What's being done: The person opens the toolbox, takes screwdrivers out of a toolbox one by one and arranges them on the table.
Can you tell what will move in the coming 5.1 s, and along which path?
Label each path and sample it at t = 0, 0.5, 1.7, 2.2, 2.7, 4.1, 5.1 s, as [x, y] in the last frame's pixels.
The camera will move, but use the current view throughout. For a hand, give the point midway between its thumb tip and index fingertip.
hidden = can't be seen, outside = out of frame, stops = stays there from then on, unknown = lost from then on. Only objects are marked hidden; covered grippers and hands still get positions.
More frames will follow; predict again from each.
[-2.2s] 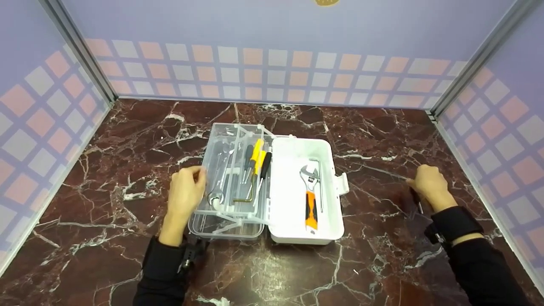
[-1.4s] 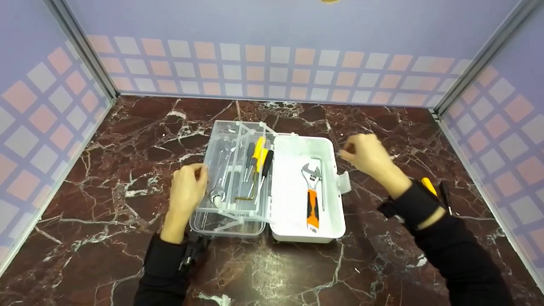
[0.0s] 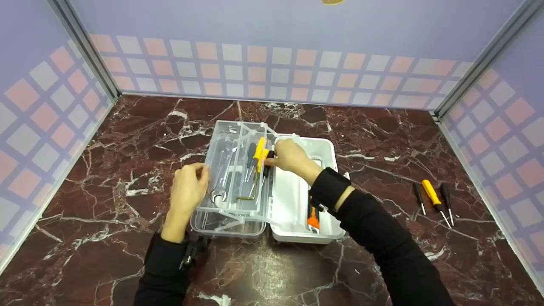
long black screwdriver: [267, 172] [275, 175] [323, 150] [383, 169] [408, 188] [407, 199] hidden
right hand: [268, 159] [271, 160] [315, 134] [375, 150] [399, 169] [401, 178] [344, 141]

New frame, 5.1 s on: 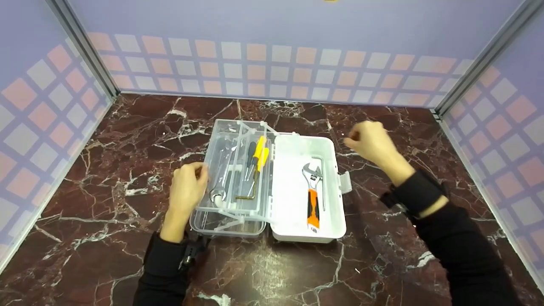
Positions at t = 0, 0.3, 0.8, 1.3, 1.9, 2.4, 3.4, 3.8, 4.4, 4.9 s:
yellow-handled screwdriver: [260, 167] [260, 167] [260, 167] [260, 167] [262, 167] [279, 168] [328, 148] [371, 166] [393, 185] [393, 193]
right hand: [344, 139] [312, 140] [280, 150] [268, 156] [264, 155] [271, 153] [318, 139] [362, 151] [386, 172] [387, 178]

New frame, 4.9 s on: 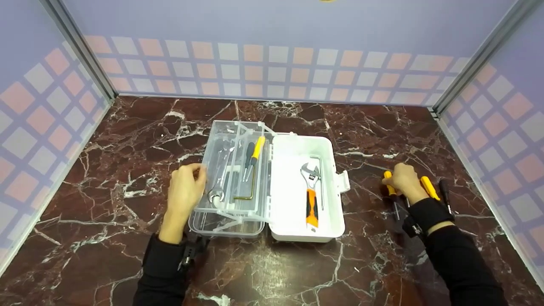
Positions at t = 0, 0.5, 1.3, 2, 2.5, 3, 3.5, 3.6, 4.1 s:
left hand: [203, 164] [203, 164] [202, 164] [203, 164] [203, 164] [213, 155] [212, 158] [209, 159] [203, 165]
right hand: [386, 177] [385, 177] [336, 152] [330, 165] [329, 166] [332, 162] stops

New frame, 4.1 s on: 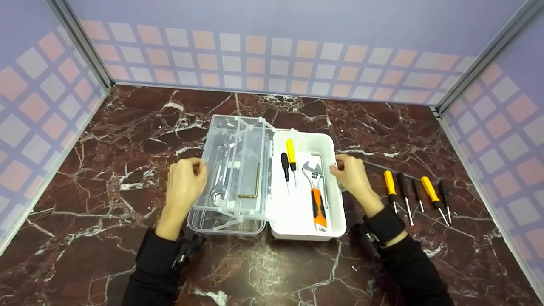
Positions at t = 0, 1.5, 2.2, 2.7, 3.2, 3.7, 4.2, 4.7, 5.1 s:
small black screwdriver: [286, 173] [286, 173] [284, 172] [284, 175] [285, 168] [326, 151] [370, 166] [380, 182] [377, 187]
right hand: [329, 159] [298, 147] [279, 155] [278, 159] [276, 154] [314, 137] [359, 148] [372, 165] [371, 169]

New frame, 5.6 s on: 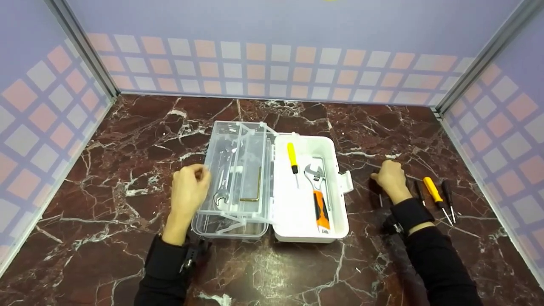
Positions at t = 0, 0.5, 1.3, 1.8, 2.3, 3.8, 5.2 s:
yellow-handled screwdriver: [294, 165] [294, 165] [294, 165] [292, 164] [292, 165] [321, 140] [366, 184]
right hand: [374, 170] [364, 160] [302, 145] [290, 144] [285, 147] [312, 128] [361, 169]

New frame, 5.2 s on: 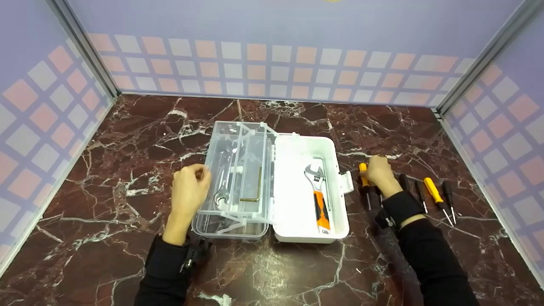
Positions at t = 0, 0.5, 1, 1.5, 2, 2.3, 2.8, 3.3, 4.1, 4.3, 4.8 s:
white toolbox with clear lid and tray: [273, 184] [273, 184] [273, 184] [273, 184] [273, 184] [273, 184] [273, 184] [273, 185] [279, 180] [283, 179] [297, 179]
left hand: [206, 165] [206, 166] [206, 166] [206, 166] [205, 166] [203, 164] [190, 192] [201, 213] [208, 182] [228, 175] [281, 174]
right hand: [362, 169] [364, 167] [354, 172] [336, 195] [338, 202] stops

